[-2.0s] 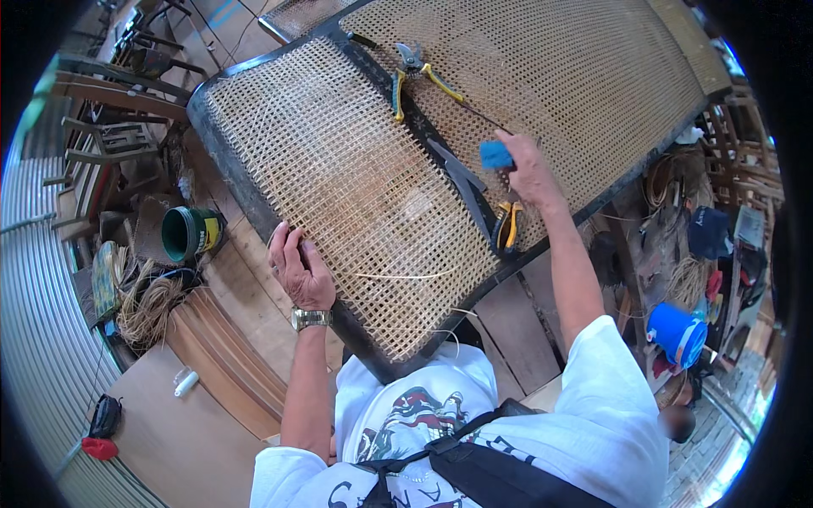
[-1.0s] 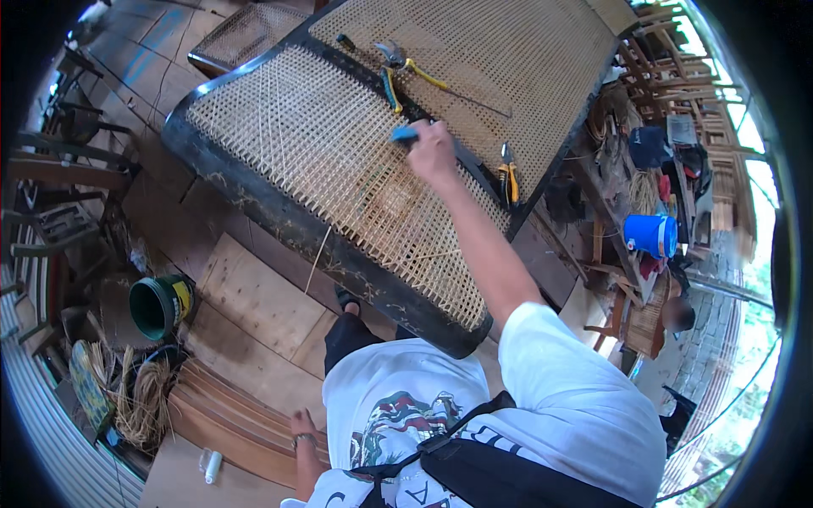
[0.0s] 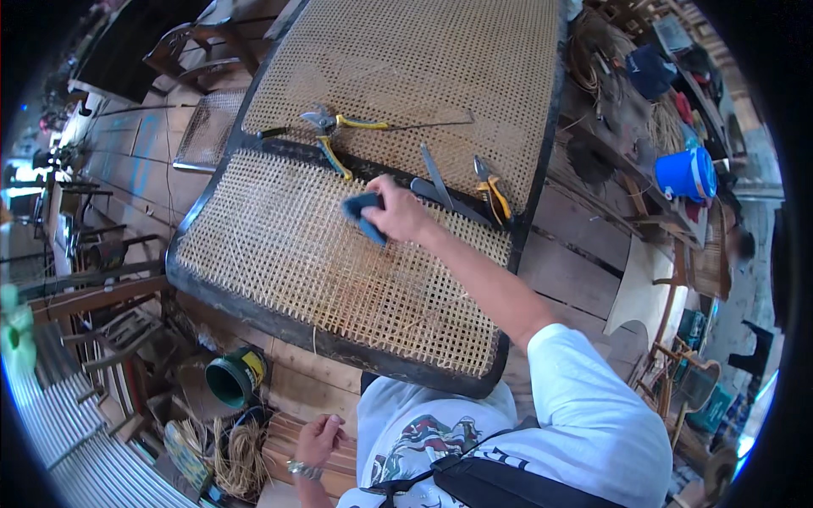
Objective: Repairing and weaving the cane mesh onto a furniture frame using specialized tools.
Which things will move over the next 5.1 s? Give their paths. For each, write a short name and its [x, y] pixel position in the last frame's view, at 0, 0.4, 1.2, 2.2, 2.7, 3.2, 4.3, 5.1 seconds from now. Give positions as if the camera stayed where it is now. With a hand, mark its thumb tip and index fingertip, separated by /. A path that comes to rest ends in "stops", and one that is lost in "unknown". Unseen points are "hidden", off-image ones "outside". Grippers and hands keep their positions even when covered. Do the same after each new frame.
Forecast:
blue sponge: [365, 215] [379, 186] stops
black and yellow screwdriver: [277, 131] [277, 131] [216, 106] [430, 337] [433, 332] [437, 336] [427, 326] [395, 380]
metal-handled hammer: hidden [610, 106] [610, 106] [597, 104] [638, 101] [637, 170] hidden [363, 329]
left hand: [336, 418]/[342, 421] [271, 172]/[275, 174] [226, 94]/[230, 95] [419, 334]/[403, 321] [421, 331]/[404, 317] [432, 328]/[417, 314] [427, 314]/[413, 313] [470, 350]/[459, 347]
right hand: [366, 211]/[373, 192] [422, 163]/[429, 163] [546, 403]/[539, 402] [586, 113]/[597, 119] [656, 89]/[656, 96] [654, 164]/[641, 162] [513, 359]/[506, 363] [459, 384]/[463, 381]

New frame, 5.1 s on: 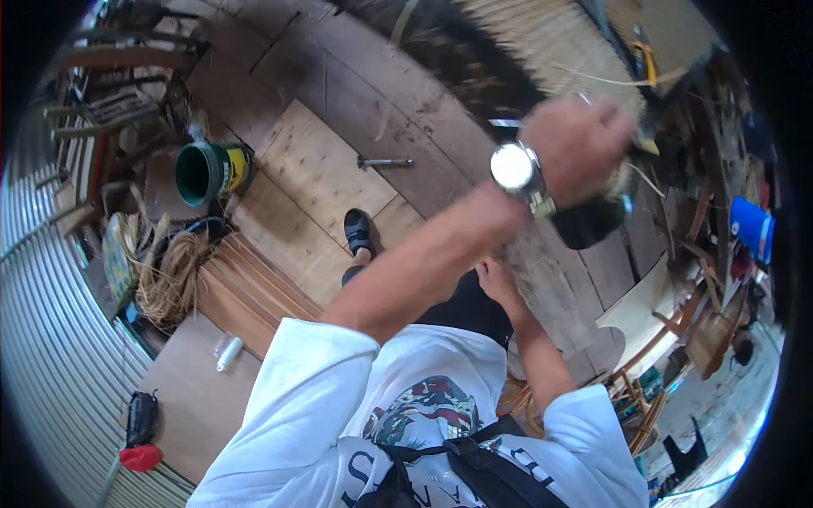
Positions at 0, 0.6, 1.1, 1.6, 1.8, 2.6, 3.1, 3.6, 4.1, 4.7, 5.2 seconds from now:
blue sponge: outside outside outside outside outside outside outside outside [515, 8] outside outside
black and yellow screwdriver: [427, 204] [388, 245] [426, 265] [423, 265] [394, 263] [308, 261] [340, 135] hidden hidden outside hidden
metal-handled hammer: [385, 163] [385, 163] [381, 164] [346, 168] [302, 190] [301, 349] [477, 221] [521, 258] [511, 242] [501, 260] [554, 187]
left hand: [611, 158]/[612, 136] [390, 250]/[384, 248] [419, 268]/[418, 262] [412, 263]/[411, 262] [393, 266]/[390, 258] [323, 281]/[337, 256] [345, 157]/[387, 129] outside outside/[514, 10] outside unknown
right hand: [480, 264]/[483, 264] [406, 203]/[411, 198] [401, 174]/[402, 163] [359, 182]/[369, 182] [312, 195]/[328, 196] [429, 277]/[398, 252] [505, 287]/[482, 229] [447, 363]/[472, 320] [436, 366]/[462, 317] [450, 347]/[473, 307] [455, 276]/[505, 265]

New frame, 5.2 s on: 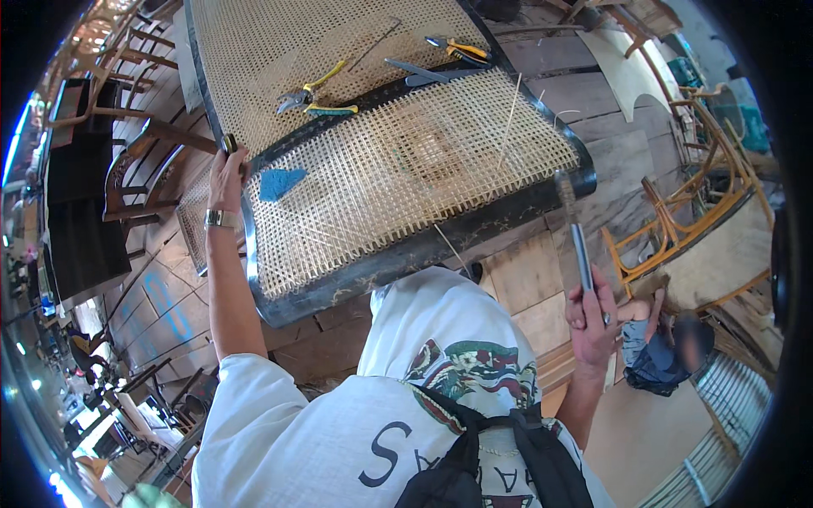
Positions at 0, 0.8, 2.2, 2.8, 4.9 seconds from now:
black and yellow screwdriver: [230, 145] [351, 87] [364, 92] [357, 91] [372, 104]
metal-handled hammer: [581, 248] [464, 153] [426, 130] [449, 119] [468, 136]
left hand: [244, 149]/[245, 149] [365, 88]/[358, 84] [378, 100]/[370, 95] [375, 97]/[371, 93] [386, 112]/[381, 106]
right hand: [590, 293]/[591, 262] [481, 182]/[476, 166] [444, 142]/[436, 136] [463, 137]/[454, 129] [488, 158]/[474, 149]

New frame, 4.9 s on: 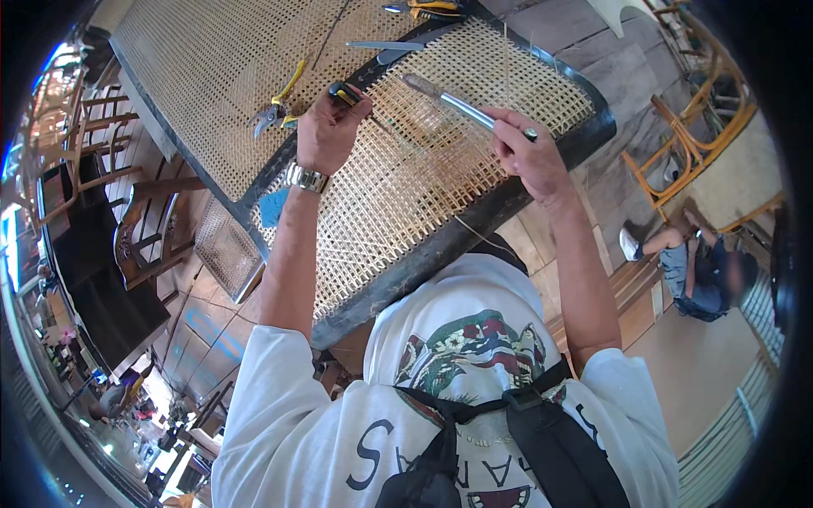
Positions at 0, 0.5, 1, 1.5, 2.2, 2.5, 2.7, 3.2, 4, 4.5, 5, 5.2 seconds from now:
black and yellow screwdriver: [349, 99] [344, 102] [354, 104] [356, 100] [367, 107] [366, 111] [368, 112] [367, 111] [374, 117] [375, 124] [368, 131] [374, 126]
metal-handled hammer: [466, 108] [461, 122] [482, 116] [476, 112] [451, 148] [481, 124] [459, 147] [464, 152] [485, 129] [474, 165] [507, 146] [505, 143]
left hand: [367, 104]/[360, 98] [362, 107]/[357, 98] [373, 113]/[366, 102] [375, 110]/[364, 101] [383, 115]/[372, 105] [384, 119]/[366, 113] [387, 120]/[367, 114] [387, 122]/[366, 116] [397, 126]/[375, 117] [400, 134]/[380, 122] [397, 140]/[382, 130] [400, 140]/[384, 129]
right hand: [495, 128]/[477, 120] [495, 134]/[478, 123] [512, 136]/[495, 124] [510, 129]/[493, 117] [500, 149]/[483, 136] [513, 142]/[493, 130] [497, 148]/[478, 139] [508, 147]/[488, 136] [511, 151]/[494, 135] [513, 171]/[494, 159] [537, 168]/[518, 156] [542, 162]/[523, 147]

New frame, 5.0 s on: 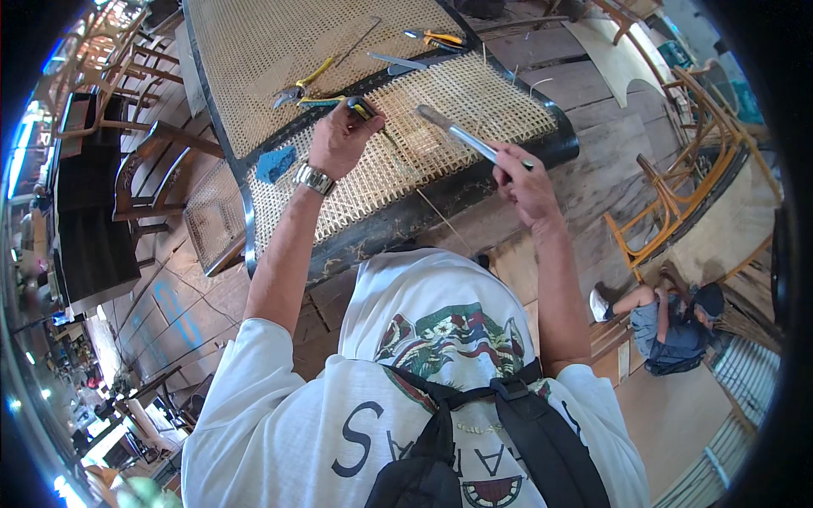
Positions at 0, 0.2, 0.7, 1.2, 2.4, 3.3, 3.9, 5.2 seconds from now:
black and yellow screwdriver: [363, 112] [369, 109] [374, 118] [381, 116] [375, 124] [393, 126] [394, 121] [350, 121]
metal-handled hammer: [471, 140] [469, 136] [453, 164] [476, 146] [470, 164] [488, 151] [489, 157] [504, 168]
left hand: [383, 123]/[374, 115] [386, 123]/[376, 114] [392, 130]/[382, 121] [394, 131]/[384, 120] [395, 136]/[386, 128] [408, 137]/[392, 126] [409, 137]/[394, 124] [372, 128]/[368, 120]
right hand: [495, 160]/[481, 151] [499, 153]/[485, 143] [487, 171]/[473, 163] [504, 163]/[490, 154] [501, 180]/[488, 169] [517, 170]/[504, 160] [521, 174]/[508, 163] [535, 191]/[519, 179]

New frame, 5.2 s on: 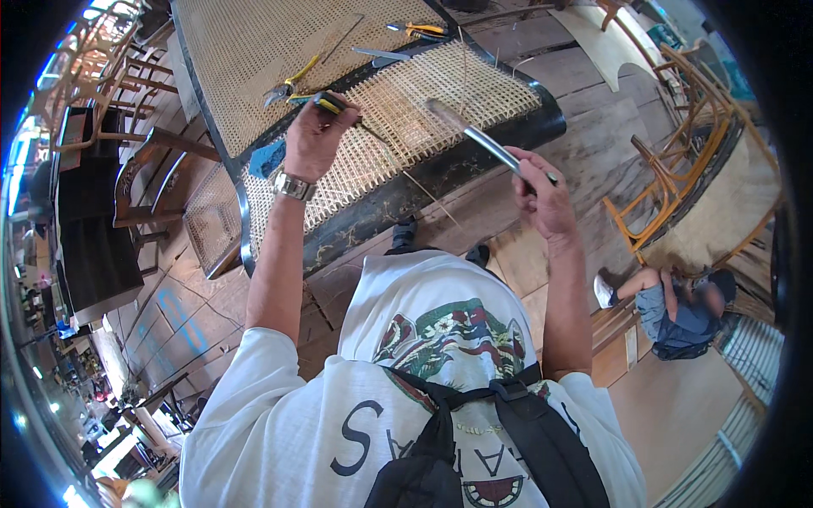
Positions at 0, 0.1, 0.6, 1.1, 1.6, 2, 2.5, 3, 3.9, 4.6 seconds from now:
black and yellow screwdriver: [335, 108] [333, 108] [368, 119] [353, 138] [318, 110] [324, 106] [293, 99] [309, 84] [320, 74] [324, 84]
metal-handled hammer: [489, 144] [496, 145] [448, 161] [452, 167] [483, 139] [463, 136] [476, 118] [411, 126] [360, 131] [363, 115]
left hand: [357, 113]/[353, 106] [352, 112]/[347, 105] [381, 127]/[370, 119] [373, 143]/[366, 135] [332, 110]/[327, 104] [338, 109]/[334, 102] [306, 100]/[302, 98] [322, 83]/[318, 81] [332, 79]/[326, 75] [335, 86]/[331, 81]
right hand: [522, 163]/[505, 153] [530, 163]/[514, 153] [487, 169]/[472, 161] [496, 171]/[480, 162] [505, 160]/[494, 148] [488, 156]/[478, 147] [497, 138]/[488, 130] [435, 140]/[425, 135] [386, 133]/[378, 133] [375, 134]/[372, 132]

